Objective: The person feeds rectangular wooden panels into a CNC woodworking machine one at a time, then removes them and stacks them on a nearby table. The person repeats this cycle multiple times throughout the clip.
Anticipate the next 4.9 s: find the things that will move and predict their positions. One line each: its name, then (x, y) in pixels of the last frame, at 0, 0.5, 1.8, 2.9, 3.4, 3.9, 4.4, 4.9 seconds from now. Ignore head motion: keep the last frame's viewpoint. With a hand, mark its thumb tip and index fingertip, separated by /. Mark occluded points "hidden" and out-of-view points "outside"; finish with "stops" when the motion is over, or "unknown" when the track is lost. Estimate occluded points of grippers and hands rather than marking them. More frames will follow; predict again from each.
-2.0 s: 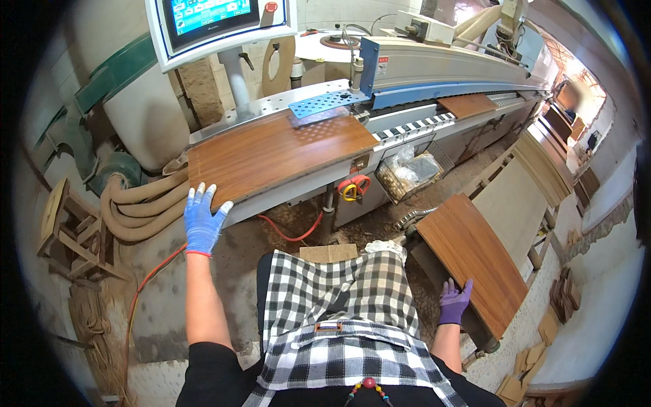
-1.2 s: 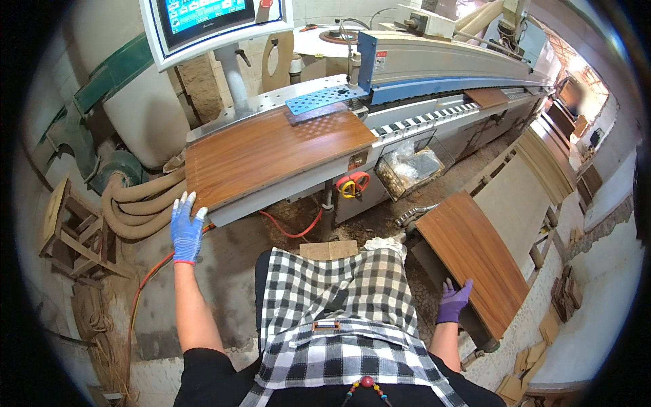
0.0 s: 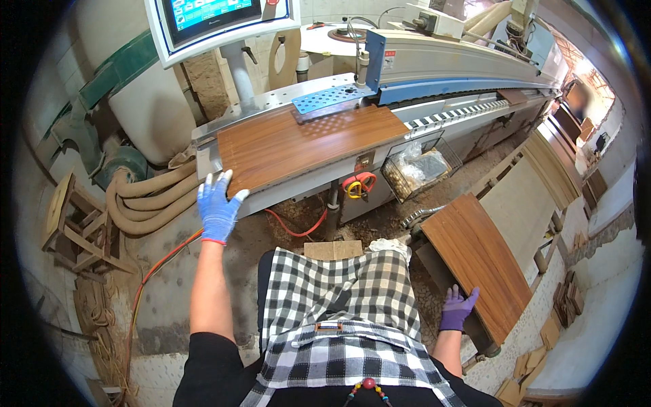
brown wood-grain panel: (313, 143) (491, 101) stops
brown wood-grain panel: (478, 263) (477, 266) (274, 154) (278, 155) (283, 151) (285, 152) (296, 149) (318, 142)
left hand: (246, 192)/(228, 172) (280, 184)/(258, 159) (227, 200)/(206, 183) (211, 207)/(196, 190) (202, 210)/(194, 193) (203, 210)/(195, 192) (215, 204)/(206, 187) (249, 191)/(234, 173)
right hand: (479, 288)/(466, 286) (483, 304)/(477, 299) (411, 225)/(392, 225) (475, 282)/(468, 281) stops

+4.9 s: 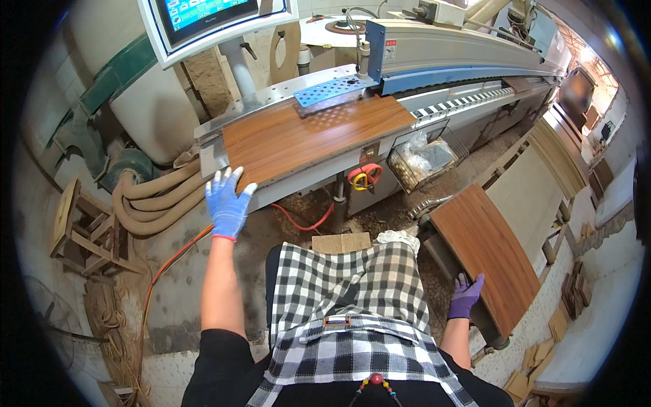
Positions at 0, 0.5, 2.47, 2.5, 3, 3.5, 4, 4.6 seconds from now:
brown wood-grain panel: (318, 135) (514, 85) stops
brown wood-grain panel: (487, 254) (485, 255) (290, 145) (293, 144) (301, 141) (290, 144) (284, 148) (292, 141)
brown wood-grain panel: hidden hidden (489, 251) (490, 252) (499, 241) stops
left hand: (254, 187)/(238, 170) (277, 176)/(261, 155) (221, 197)/(206, 179) (220, 197)/(205, 180) (221, 196)/(207, 179) (211, 208)/(199, 190) (217, 205)/(205, 188) (228, 201)/(213, 180)
right hand: (483, 275)/(477, 273) (495, 296)/(487, 291) (481, 262)/(461, 263) (481, 261)/(462, 261) (490, 251)/(467, 255) (493, 270)/(480, 265) stops

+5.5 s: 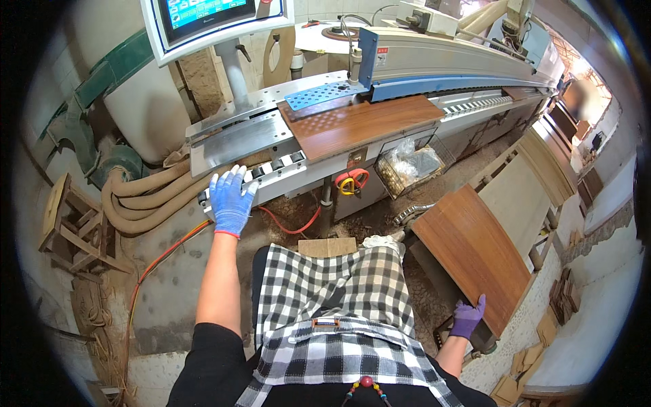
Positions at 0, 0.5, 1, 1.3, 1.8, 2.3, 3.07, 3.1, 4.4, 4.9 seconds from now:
brown wood-grain panel: (474, 252) (391, 208) (280, 164) (277, 151) (277, 148) (274, 149) (279, 147) (279, 147) (329, 132) (481, 95)
brown wood-grain panel: hidden (485, 248) (485, 248) (485, 248) (483, 247) (479, 251) (479, 249) (479, 249) (475, 253) (468, 252)
left hand: (254, 185)/(243, 168) (287, 246)/(269, 206) (219, 225)/(199, 202) (223, 197)/(202, 179) (221, 198)/(201, 179) (215, 201)/(197, 181) (202, 206)/(191, 188) (202, 206)/(191, 188) (272, 179)/(248, 157) (252, 189)/(239, 166)
right hand: (485, 296)/(477, 291) (444, 251)/(437, 239) (356, 182)/(339, 183) (454, 239)/(435, 236) (481, 260)/(462, 263) (480, 274)/(466, 272) (479, 275)/(468, 272) (479, 275)/(468, 272) (470, 281)/(461, 277) (484, 298)/(480, 292)

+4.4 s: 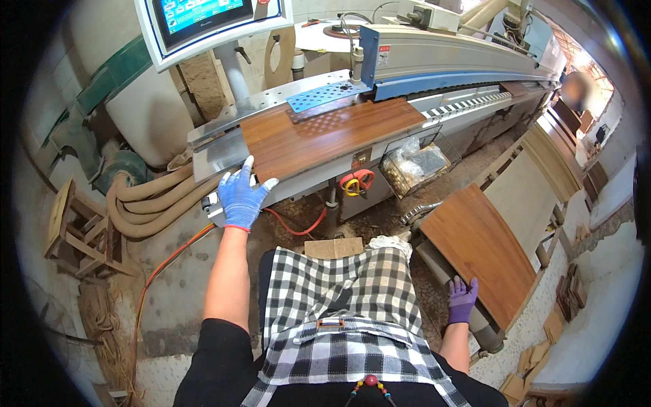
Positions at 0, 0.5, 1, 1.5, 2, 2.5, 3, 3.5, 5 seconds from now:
brown wood-grain panel: (331, 135) (486, 93) stops
brown wood-grain panel: (481, 251) (475, 251) (334, 199) (272, 164) (276, 158) (280, 152) (277, 153) (278, 152) (348, 132)
left hand: (275, 182)/(251, 160) (256, 193)/(242, 170) (274, 260)/(250, 224) (222, 213)/(201, 196) unknown
right hand: (477, 279)/(468, 275) (491, 297)/(487, 291) (398, 226)/(391, 224) (398, 213)/(392, 204) (492, 263)/(469, 262) (487, 282)/(473, 276) (487, 282)/(471, 281) (487, 283)/(472, 280) (482, 297)/(472, 291)

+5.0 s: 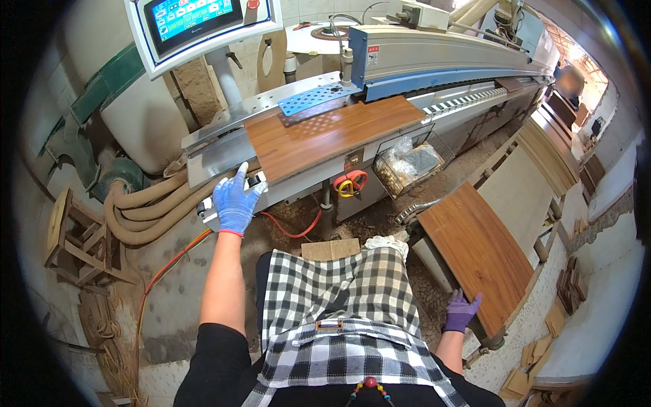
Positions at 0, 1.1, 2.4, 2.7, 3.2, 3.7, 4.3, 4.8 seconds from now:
brown wood-grain panel: (336, 134) (475, 92) stops
brown wood-grain panel: (477, 254) (290, 188) (272, 154) (273, 155) (274, 155) (274, 153) (286, 149) (328, 136)
left hand: (265, 186)/(244, 166) (225, 255)/(203, 229) (224, 207)/(199, 191) (211, 212)/(195, 195) (204, 214)/(193, 198) (204, 215)/(192, 198) (220, 207)/(200, 186) (268, 183)/(244, 161)
right hand: (480, 294)/(470, 288) (344, 197)/(334, 190) (475, 280)/(456, 276) (478, 282)/(465, 277) (478, 281)/(465, 278) (478, 281)/(467, 279) (478, 282)/(466, 279) (480, 283)/(472, 277)

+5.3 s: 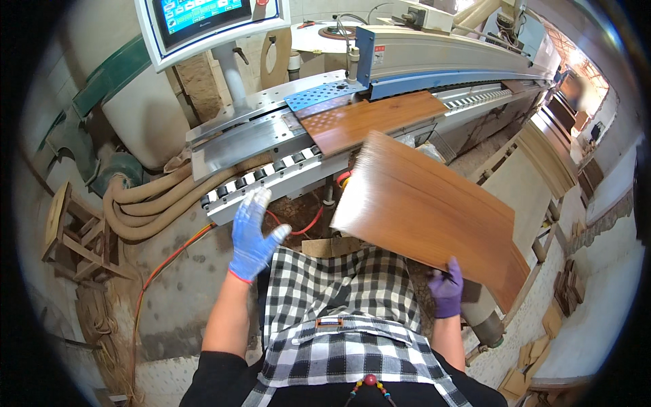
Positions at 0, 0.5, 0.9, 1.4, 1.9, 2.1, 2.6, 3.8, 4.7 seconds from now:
brown wood-grain panel: (427, 209) (290, 176) (275, 148) (280, 149) (284, 149) (284, 149) (284, 149) (272, 149) (322, 137)
brown wood-grain panel: (512, 280) (512, 280) (512, 280) (479, 248) (475, 251) stops
left hand: (289, 228)/(267, 193) (231, 247)/(208, 226) (223, 202)/(203, 186) unknown
right hand: (453, 259)/(445, 254) (307, 198)/(298, 201) (402, 222)/(398, 218) (459, 276)/(476, 266) (465, 270)/(454, 271) (497, 214)/(500, 200) (378, 213)/(354, 210) (464, 286)/(452, 288) (484, 291)/(478, 286)

